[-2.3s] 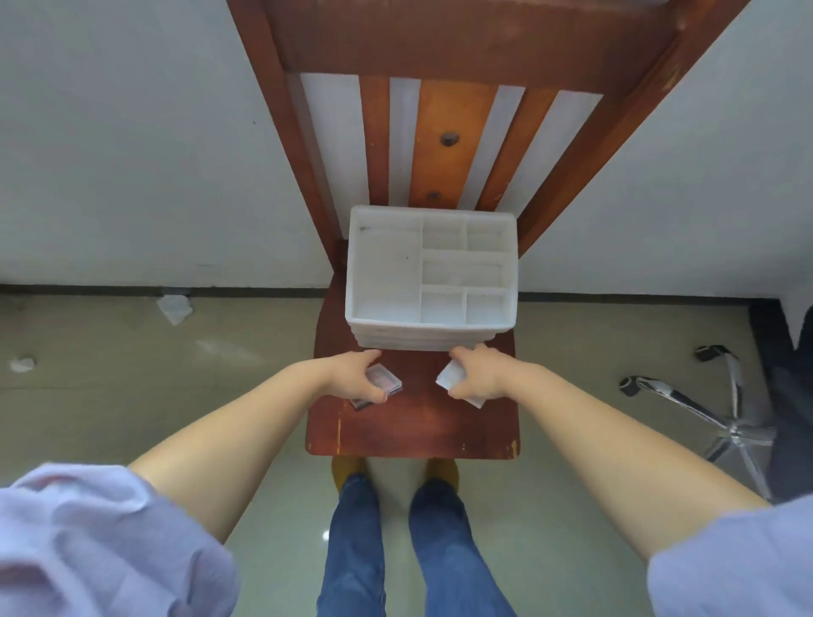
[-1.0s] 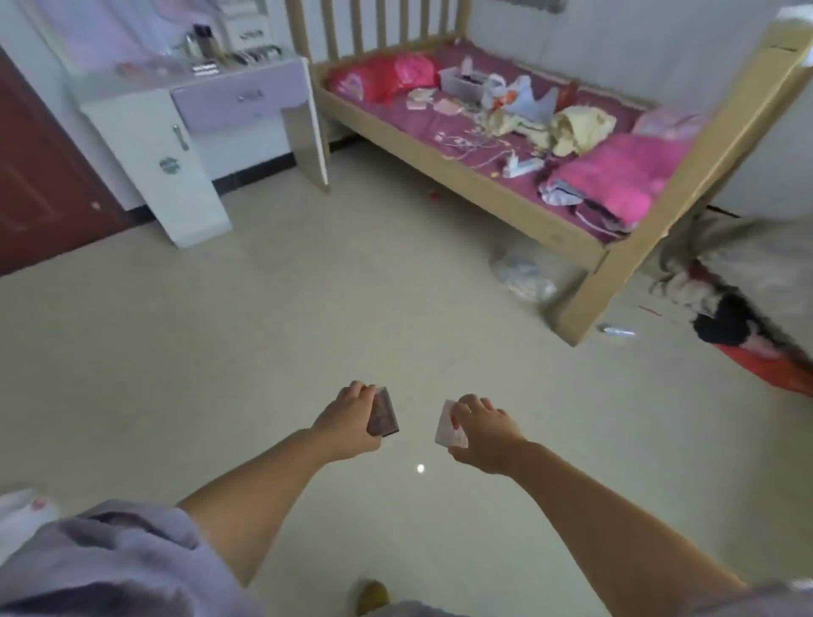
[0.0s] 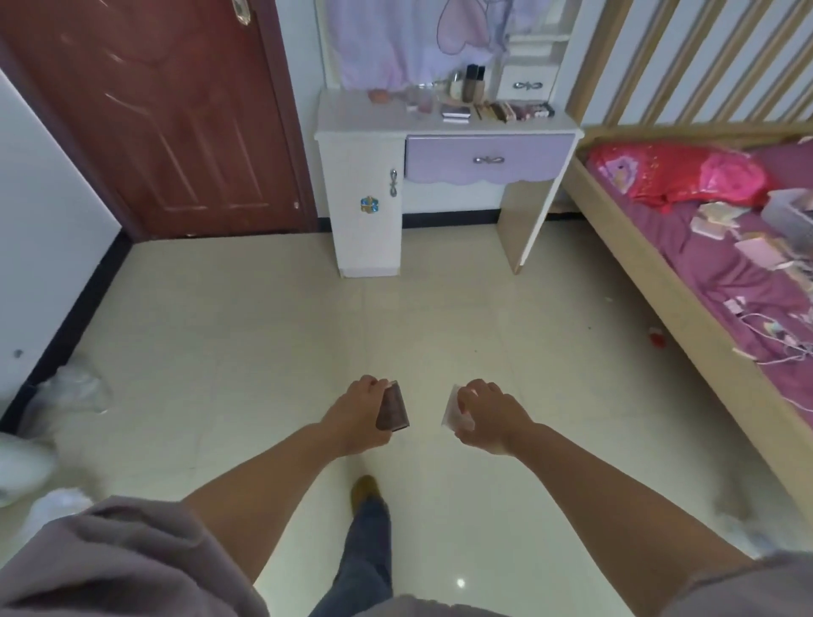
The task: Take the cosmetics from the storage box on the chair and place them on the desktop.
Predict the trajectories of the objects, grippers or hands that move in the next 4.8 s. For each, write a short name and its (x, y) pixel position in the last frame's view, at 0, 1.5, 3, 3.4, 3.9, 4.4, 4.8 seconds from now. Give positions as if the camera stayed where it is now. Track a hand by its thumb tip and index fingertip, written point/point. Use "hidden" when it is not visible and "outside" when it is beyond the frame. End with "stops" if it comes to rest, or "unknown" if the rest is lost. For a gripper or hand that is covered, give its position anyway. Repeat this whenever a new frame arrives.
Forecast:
dark nine-pan eyeshadow palette: (393, 408) (373, 111) hidden hidden hidden hidden hidden
clear pastel eyeshadow palette: (457, 410) (390, 106) hidden hidden hidden hidden hidden
left hand: (392, 427)/(389, 379) (372, 115)/(370, 104) (493, 185)/(514, 197) (550, 312)/(580, 326) (579, 544)/(615, 596) outside unknown
right hand: (458, 427)/(462, 398) (389, 106)/(391, 104) (486, 231)/(495, 253) (520, 329)/(541, 370) (517, 558)/(517, 616) outside unknown

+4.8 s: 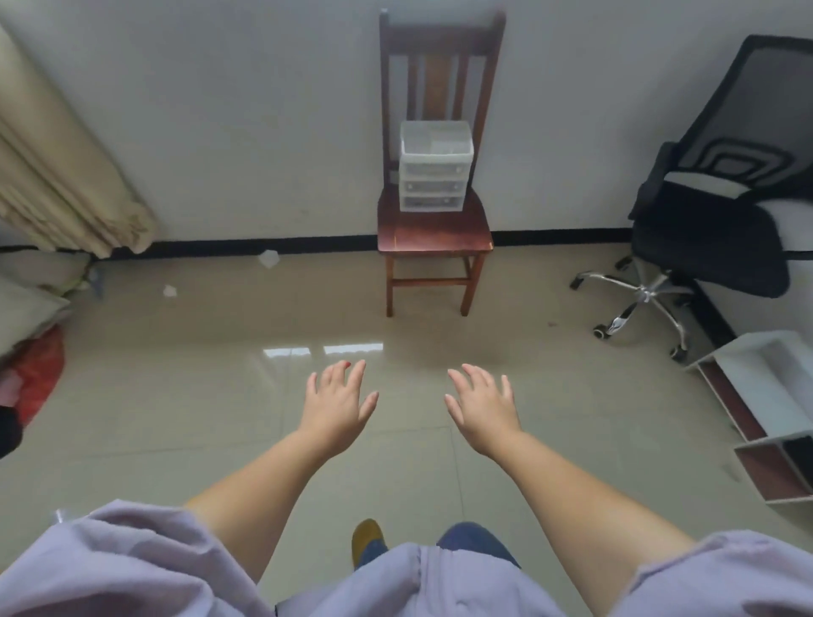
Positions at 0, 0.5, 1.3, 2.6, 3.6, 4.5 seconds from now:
beige four-pan palette: hidden hidden hidden (423, 198) (431, 222) (403, 183)
silver square compact: hidden hidden hidden (444, 205) (450, 228) (431, 190)
clear plastic storage box drawer: (432, 202) (432, 202) (432, 202) (435, 190) (435, 158) (435, 158)
left hand: (373, 386)/(359, 355) (411, 233)/(402, 218) (419, 159)/(418, 162) (421, 209)/(428, 206) (435, 228)/(427, 232) (407, 196)/(390, 180)
right hand: (449, 391)/(452, 366) (474, 250)/(476, 241) (441, 193)/(445, 198) (447, 208)/(444, 209) (449, 228)/(449, 227) (432, 192)/(430, 180)

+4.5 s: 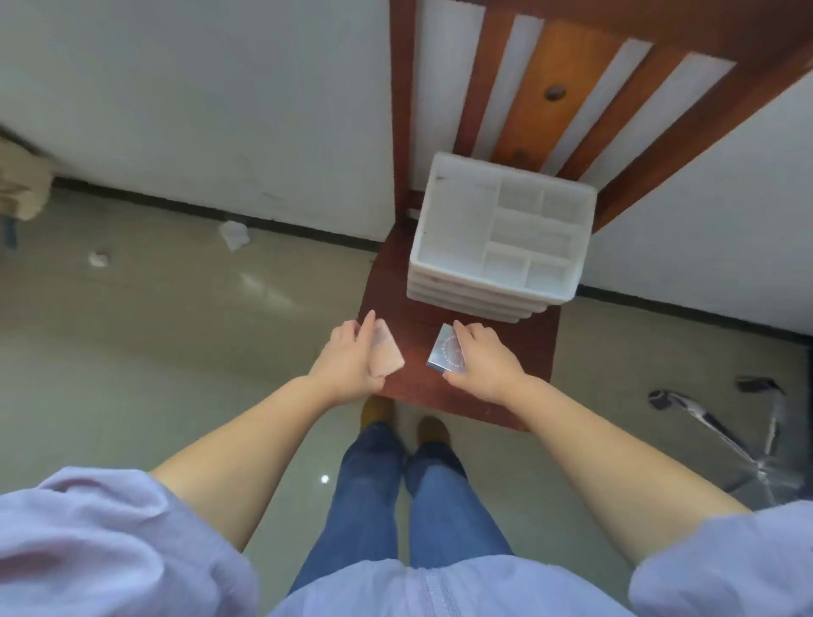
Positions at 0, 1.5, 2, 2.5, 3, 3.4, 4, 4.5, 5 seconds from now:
beige four-pan palette: (384, 350) outside outside hidden hidden hidden hidden hidden hidden
silver square compact: (447, 350) outside outside hidden hidden hidden hidden hidden hidden
left hand: (386, 376)/(368, 308) outside unknown
right hand: (444, 369)/(457, 315) outside outside unknown

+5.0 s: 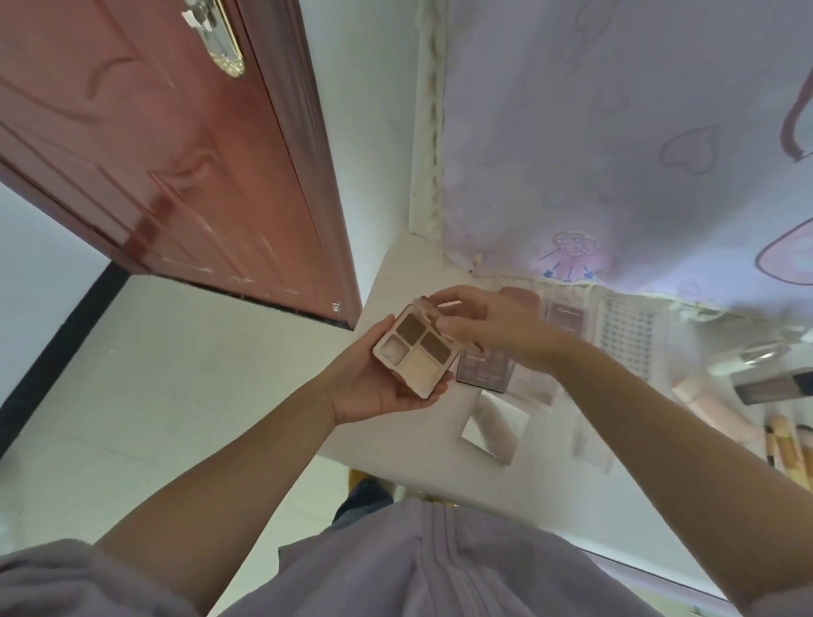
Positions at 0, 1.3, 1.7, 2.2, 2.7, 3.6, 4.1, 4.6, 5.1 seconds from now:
dark nine-pan eyeshadow palette: (484, 368) (484, 368) (475, 359) (439, 328) (403, 333) (386, 328) stops
beige four-pan palette: (417, 351) (407, 274) stops
round pink powder compact: (520, 300) (520, 300) (520, 300) (520, 300) (520, 300) (520, 300) (496, 310) (442, 363) (376, 387)
left hand: (399, 315)/(444, 343) (397, 282)/(412, 278) (445, 352)/(460, 350) (431, 293)/(466, 322) (388, 304)/(417, 323) (370, 317)/(380, 306) (487, 299)/(497, 308) (423, 339)/(457, 354) (335, 379)/(351, 384)
right hand: (428, 323)/(424, 306) (473, 284)/(468, 288) (469, 377)/(470, 339) (444, 313)/(445, 296) (430, 298)/(424, 295) (486, 317)/(484, 305) (487, 325)/(499, 290) (452, 338)/(451, 324) (394, 345)/(391, 339)

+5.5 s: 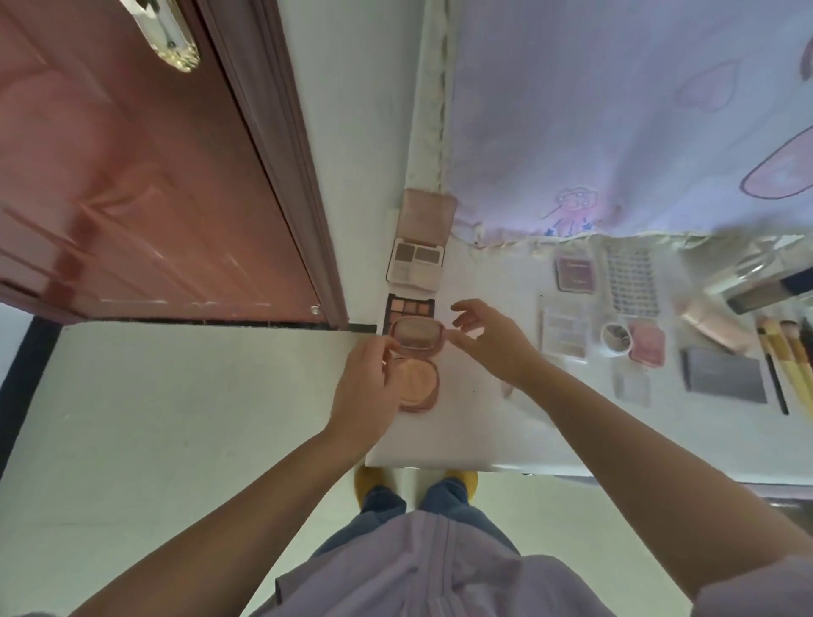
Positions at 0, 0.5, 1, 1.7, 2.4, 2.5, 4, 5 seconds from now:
clear pastel eyeshadow palette: (564, 335) (565, 335) (548, 276) (479, 253) stops
small red-toned eyeshadow quad: (575, 275) (575, 275) (575, 275) (573, 275) (570, 275) (567, 276) (492, 323) (447, 334)
left hand: (395, 353)/(401, 342) (539, 322)/(546, 333) (518, 264)/(550, 274) (463, 263)/(476, 268) (561, 275)/(577, 268) (557, 272)/(575, 267) (486, 316)/(507, 319) (478, 277)/(459, 255)
right hand: (444, 332)/(448, 311) (563, 357)/(557, 317) (550, 295)/(541, 263) (495, 222)/(490, 232) (580, 291)/(568, 260) (577, 287)/(567, 262) (524, 267)/(516, 272) (485, 277)/(480, 248)

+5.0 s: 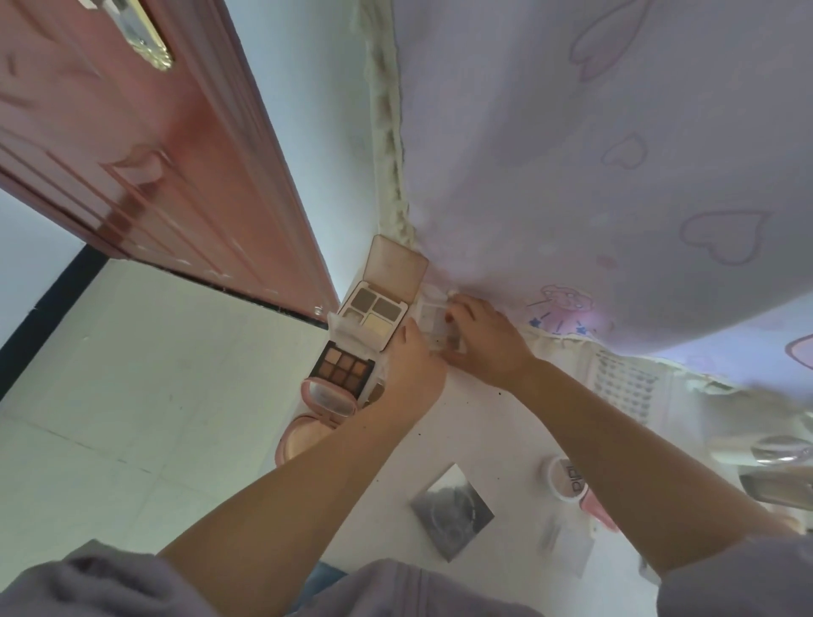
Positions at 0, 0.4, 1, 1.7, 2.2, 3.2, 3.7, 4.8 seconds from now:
clear pastel eyeshadow palette: (436, 323) (442, 319) (470, 342) (438, 322) (431, 329) stops
silver square compact: (452, 511) (452, 511) (452, 511) (452, 511) (452, 511) (508, 506) (439, 593) (358, 570)
left hand: (424, 352)/(418, 319) (423, 338)/(442, 314) (457, 317)/(488, 330) (407, 325)/(415, 338) (416, 331)/(427, 345) (514, 501)/(528, 508) (426, 537)/(492, 576) (344, 546)/(405, 573)
right hand: (440, 351)/(448, 316) (445, 340)/(453, 303) (496, 333)/(492, 323) (468, 296)/(465, 306) (460, 305)/(467, 309) (487, 534)/(509, 496) (387, 616)/(421, 587) (400, 533)/(388, 516)

